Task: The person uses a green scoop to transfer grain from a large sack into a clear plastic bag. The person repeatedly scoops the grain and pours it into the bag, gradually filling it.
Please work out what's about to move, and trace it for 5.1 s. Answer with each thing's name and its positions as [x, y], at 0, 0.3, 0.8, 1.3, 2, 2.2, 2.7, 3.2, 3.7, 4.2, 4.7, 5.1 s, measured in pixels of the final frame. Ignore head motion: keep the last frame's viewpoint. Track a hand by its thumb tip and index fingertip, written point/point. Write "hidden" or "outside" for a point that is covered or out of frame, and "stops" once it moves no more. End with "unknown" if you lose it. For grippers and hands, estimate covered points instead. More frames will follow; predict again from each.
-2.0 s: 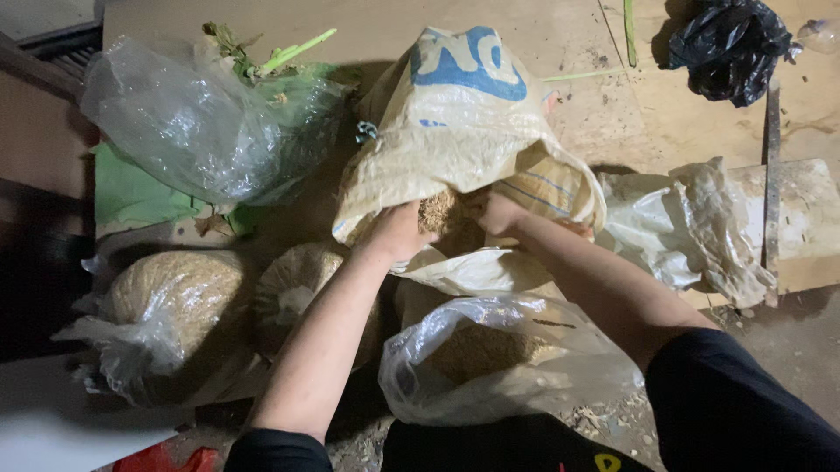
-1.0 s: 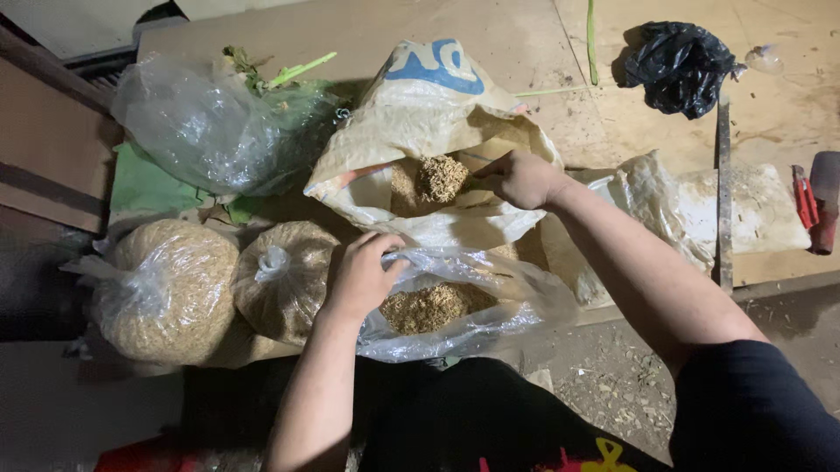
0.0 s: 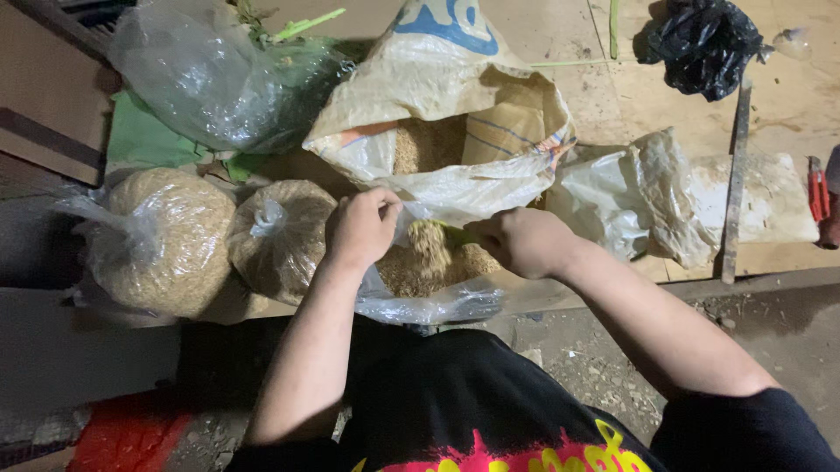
green plastic scoop: [444, 235] [459, 187] [439, 145] [432, 162] [422, 182] [418, 173] [434, 160] [468, 169] [452, 243] [520, 186] [581, 105] [573, 127]
large woven grain sack with blue print: [444, 111] [444, 111] [430, 102] [440, 125] [431, 126] [428, 116] [439, 99] [437, 126] stops
open clear plastic bag of grain: [430, 269] [441, 264] [439, 276] [439, 276] [439, 276] [439, 276] [439, 276] [439, 276] [451, 267] [457, 262] [458, 240] [452, 261]
left hand: [397, 208]/[399, 208] [394, 194]/[394, 190] [411, 166]/[417, 138] [400, 192]/[400, 171] [415, 191]/[405, 158] [414, 169]/[407, 156] [399, 141]/[407, 145] [367, 184]/[371, 186] [407, 245]/[399, 242] [386, 256]/[346, 242] [364, 222]/[361, 219] [380, 252]/[362, 200]
right hand: [480, 244]/[461, 235] [507, 204]/[484, 185] [462, 148]/[465, 152] [466, 182]/[471, 186] [434, 187]/[436, 183] [438, 180]/[440, 177] [463, 169]/[451, 163] [507, 172]/[486, 170] [509, 256]/[492, 246] [544, 234]/[549, 206] [589, 168]/[602, 167] [560, 192]/[586, 168]

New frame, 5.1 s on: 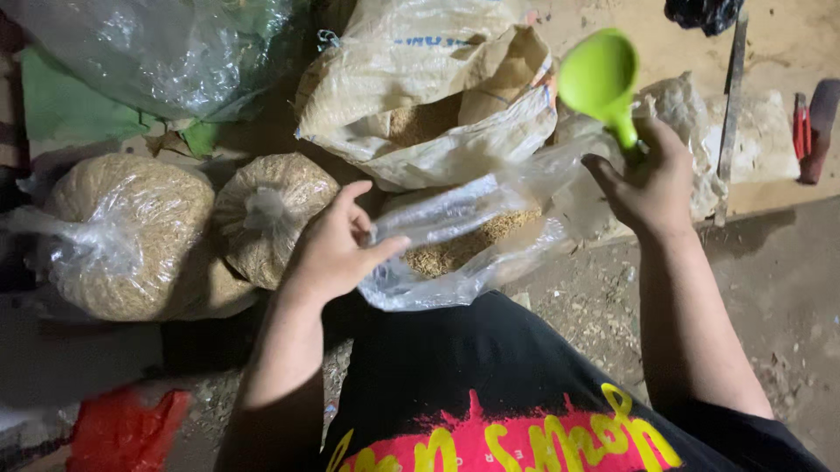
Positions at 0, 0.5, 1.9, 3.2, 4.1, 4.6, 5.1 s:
green plastic scoop: [604, 83] [655, 137] [435, 126] [413, 143] [463, 107] [447, 167] [429, 145]
large woven grain sack with blue print: [427, 85] [427, 85] [419, 58] [412, 53] [412, 53] [412, 53] [413, 67]
open clear plastic bag of grain: [466, 236] [475, 233] [435, 245] [435, 245] [447, 225] [432, 213] [430, 226]
left hand: [404, 247]/[370, 187] [399, 217]/[400, 234] [384, 157]/[393, 100] [396, 139]/[398, 113] [403, 153]/[400, 163] [391, 155]/[376, 173] [396, 126]/[378, 102]
right hand: [589, 157]/[618, 128] [613, 196]/[661, 168] [475, 147]/[458, 130] [434, 154]/[427, 145] [508, 107]/[485, 105] [502, 169]/[482, 160] [469, 134]/[454, 127]

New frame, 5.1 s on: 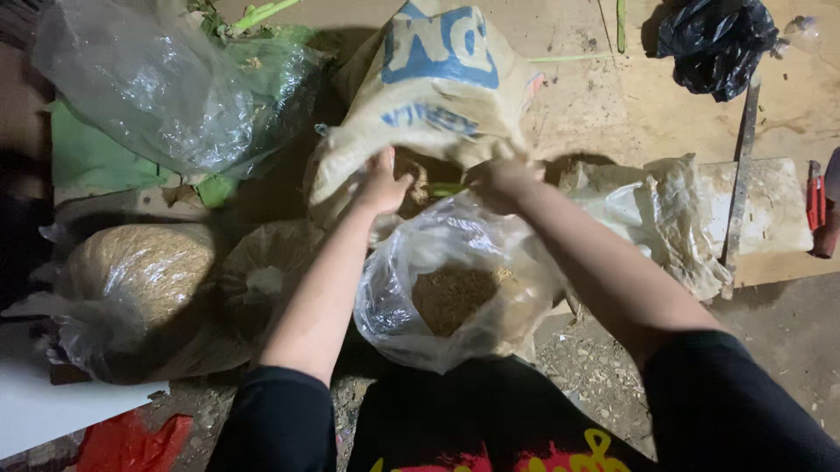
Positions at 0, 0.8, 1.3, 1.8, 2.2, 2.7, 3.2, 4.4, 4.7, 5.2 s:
green plastic scoop: [442, 189] [423, 186] [413, 184] [425, 176] [447, 155] [467, 163] [474, 245] [511, 189] [460, 180] [438, 179]
open clear plastic bag of grain: [453, 286] [453, 286] [453, 286] [453, 286] [453, 286] [450, 284] [453, 273] [480, 295] [452, 298] [452, 298]
left hand: [410, 170]/[393, 143] [395, 210]/[371, 174] [393, 221]/[377, 175] [407, 181]/[401, 148] [407, 191]/[416, 188] [399, 228]/[398, 230] [407, 223]/[399, 214] [442, 265]/[417, 256] [412, 219]/[405, 205] [398, 202]/[372, 165]
right hand: [483, 182]/[468, 172] [457, 175]/[460, 169] [424, 196]/[423, 202] [450, 186]/[446, 183] [477, 169]/[473, 163] [525, 178]/[504, 172] [533, 265]/[512, 248] [556, 217]/[542, 189] [510, 198]/[488, 183] [460, 188]/[462, 182]

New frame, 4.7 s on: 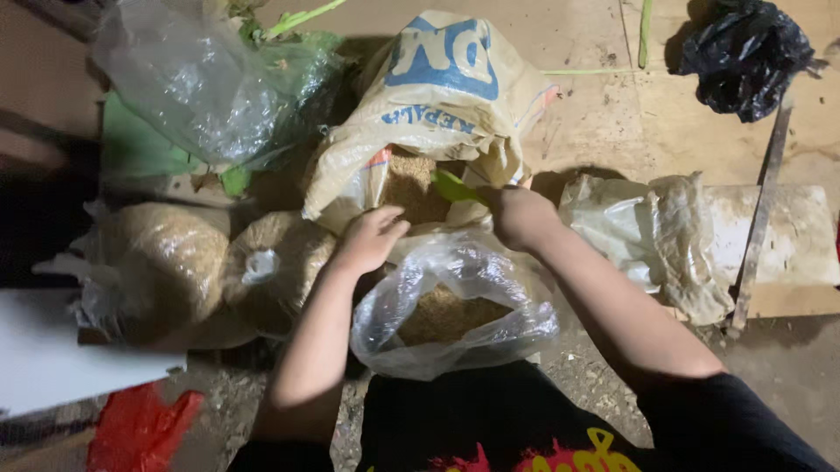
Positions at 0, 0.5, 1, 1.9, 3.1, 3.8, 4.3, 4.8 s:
green plastic scoop: [455, 187] [440, 188] [429, 188] [427, 183] [519, 159] outside hidden hidden
large woven grain sack with blue print: [430, 125] [437, 135] [437, 129] [428, 136] [436, 116] [469, 87] [497, 68] [504, 99]
left hand: [406, 222]/[402, 209] [403, 209]/[381, 172] [400, 212]/[397, 171] [396, 217]/[398, 205] [355, 194]/[316, 164] [316, 25]/[306, 22] outside [437, 99]/outside
right hand: [502, 208]/[483, 192] [462, 198]/[467, 193] [440, 202]/[440, 194] [462, 202]/[447, 187] [548, 195]/[559, 182] [665, 16]/[677, 28] outside unknown

